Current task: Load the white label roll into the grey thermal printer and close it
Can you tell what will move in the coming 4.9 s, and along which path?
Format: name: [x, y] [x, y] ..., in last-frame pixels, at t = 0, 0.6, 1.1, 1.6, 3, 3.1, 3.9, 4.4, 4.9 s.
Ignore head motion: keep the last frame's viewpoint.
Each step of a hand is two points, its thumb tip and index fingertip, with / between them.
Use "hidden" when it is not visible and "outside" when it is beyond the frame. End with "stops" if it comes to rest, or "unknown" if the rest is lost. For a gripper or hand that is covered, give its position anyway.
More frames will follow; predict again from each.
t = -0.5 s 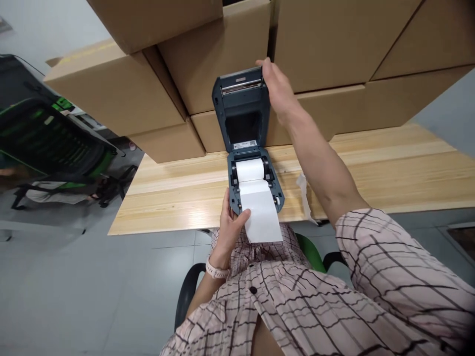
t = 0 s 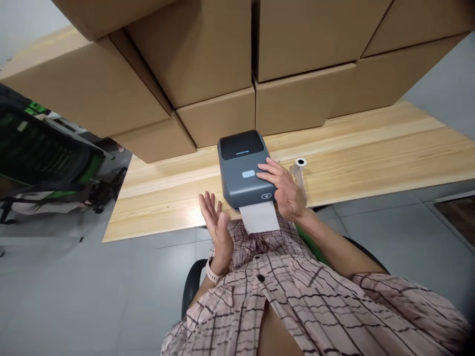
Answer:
grey thermal printer: [246, 170] [245, 167] [247, 169] [246, 170] [249, 164] [246, 159] stops
large white label roll: [243, 162] [243, 162] [243, 162] [243, 162] [243, 162] [243, 162] [240, 161] [242, 165] [278, 131]
left hand: [224, 205]/[200, 188] [235, 185]/[219, 173] [238, 190]/[227, 175] [258, 213]/[256, 217] [210, 186]/[214, 166] [207, 165]/[209, 150] [229, 174]/[225, 158] [226, 175]/[226, 161] [227, 175]/[224, 157]
right hand: [276, 188]/[255, 173] [266, 183]/[267, 160] [266, 184]/[268, 160] [269, 185]/[254, 175] [286, 173]/[273, 143] [278, 150]/[270, 113] [236, 164]/[229, 153] [241, 175]/[216, 150] [276, 139]/[270, 96]

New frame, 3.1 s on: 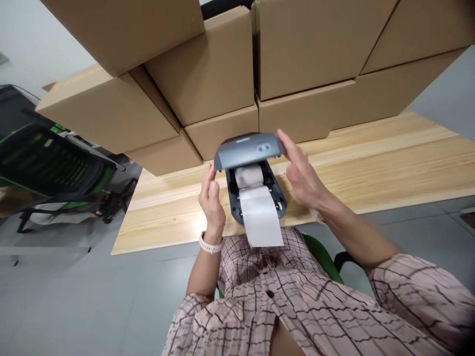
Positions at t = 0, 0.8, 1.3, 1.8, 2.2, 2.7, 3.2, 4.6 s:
large white label roll: [249, 177] [246, 176] [247, 180] [281, 147] [278, 151] [275, 156] stops
small white paper roll: hidden hidden hidden hidden hidden [304, 179] [253, 182] [251, 187]
left hand: [214, 182]/[215, 166] [235, 188]/[230, 172] [232, 189]/[232, 175] [233, 189]/[230, 172] [232, 190]/[229, 172] [232, 189]/[228, 171] [233, 188]/[227, 173] [237, 184]/[227, 168]
right hand: [282, 169]/[273, 133] [241, 179]/[234, 168] [247, 189]/[222, 164] [280, 154]/[273, 115] [276, 157]/[266, 128] [303, 182]/[292, 173] [254, 186]/[244, 182] [266, 244]/[245, 206]

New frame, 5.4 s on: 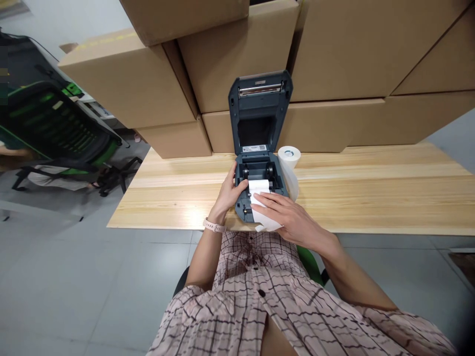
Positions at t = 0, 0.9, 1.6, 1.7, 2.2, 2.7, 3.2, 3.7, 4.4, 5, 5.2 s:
grey thermal printer: [259, 173] [259, 173] [260, 174] [260, 174] [261, 185] [260, 184] [261, 185] [260, 182] [263, 175] stops
left hand: [248, 179]/[239, 159] [248, 178]/[239, 160] [244, 191]/[234, 176] [242, 195]/[234, 180] [233, 188]/[227, 167] [252, 197]/[235, 173] [272, 224]/[273, 230] [227, 213]/[239, 223] [241, 182]/[235, 172] [247, 182]/[237, 169] [248, 181]/[237, 166]
right hand: [274, 219]/[249, 206] [278, 221]/[249, 208] [315, 96]/[310, 79] [310, 58]/[293, 62] [279, 190]/[262, 181] [276, 197]/[260, 185] [276, 196]/[261, 185] [268, 202]/[259, 195] [284, 139]/[271, 108] [264, 126]/[260, 119] [255, 177]/[257, 181]

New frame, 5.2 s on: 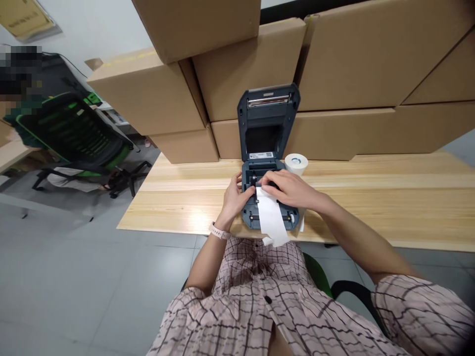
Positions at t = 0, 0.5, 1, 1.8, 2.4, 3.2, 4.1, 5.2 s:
grey thermal printer: [267, 180] [267, 180] [266, 182] [266, 181] [266, 180] [266, 180] [266, 179] [269, 190]
large white label roll: [295, 166] [295, 166] [295, 166] [302, 167] [264, 182] [262, 183] [265, 182] hidden
small white paper roll: [265, 192] [279, 193] [330, 191] stops
right hand: [262, 184]/[264, 188] [282, 198]/[267, 184] [329, 196]/[325, 179] [305, 175]/[289, 165] [265, 195]/[260, 179] [265, 231]/[255, 210] [263, 240]/[252, 215] [287, 209]/[272, 192]

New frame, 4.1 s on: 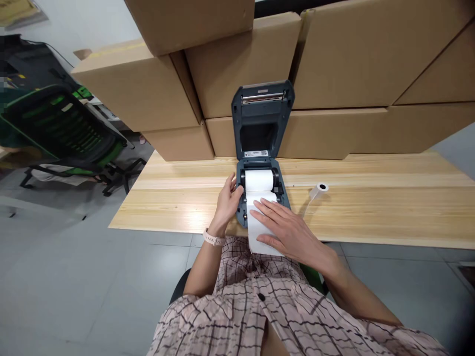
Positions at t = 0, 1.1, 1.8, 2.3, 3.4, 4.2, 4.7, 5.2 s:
grey thermal printer: [260, 178] [262, 189] [263, 187] [263, 189] [262, 191] [263, 176] stops
left hand: [243, 186]/[235, 172] [240, 214]/[221, 189] [252, 204]/[247, 189] [261, 243]/[261, 249] [240, 215]/[233, 192] [242, 175]/[234, 163] [242, 189]/[240, 174] [241, 189]/[243, 179]
right hand: [256, 238]/[246, 214] [280, 208]/[266, 191] [279, 209]/[287, 184] [279, 209]/[295, 184] [293, 215]/[292, 192] [289, 129]/[290, 92] [272, 127]/[277, 100] [253, 193]/[246, 170]

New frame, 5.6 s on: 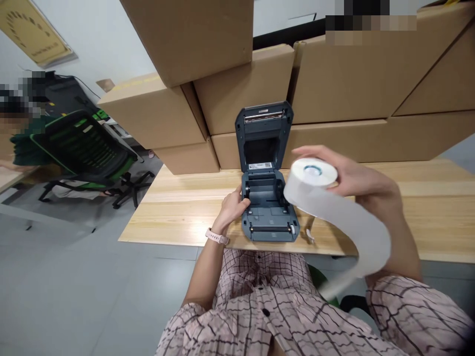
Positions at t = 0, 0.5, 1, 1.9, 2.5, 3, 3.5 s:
large white label roll: [310, 184] [301, 170] [298, 176] stops
small white paper roll: [328, 200] [328, 200] [328, 200] [267, 195] [265, 202] stops
left hand: [246, 201]/[250, 190] [246, 201]/[250, 189] [247, 202]/[250, 188] [247, 201]/[248, 187] [255, 197]/[247, 181] [257, 197]/[249, 181] [258, 197]/[251, 180]
right hand: [306, 196]/[287, 154] [295, 174]/[301, 147] [330, 176]/[326, 163] [262, 201]/[252, 194] [261, 203]/[256, 201] [261, 203]/[261, 203] [260, 202]/[261, 203]

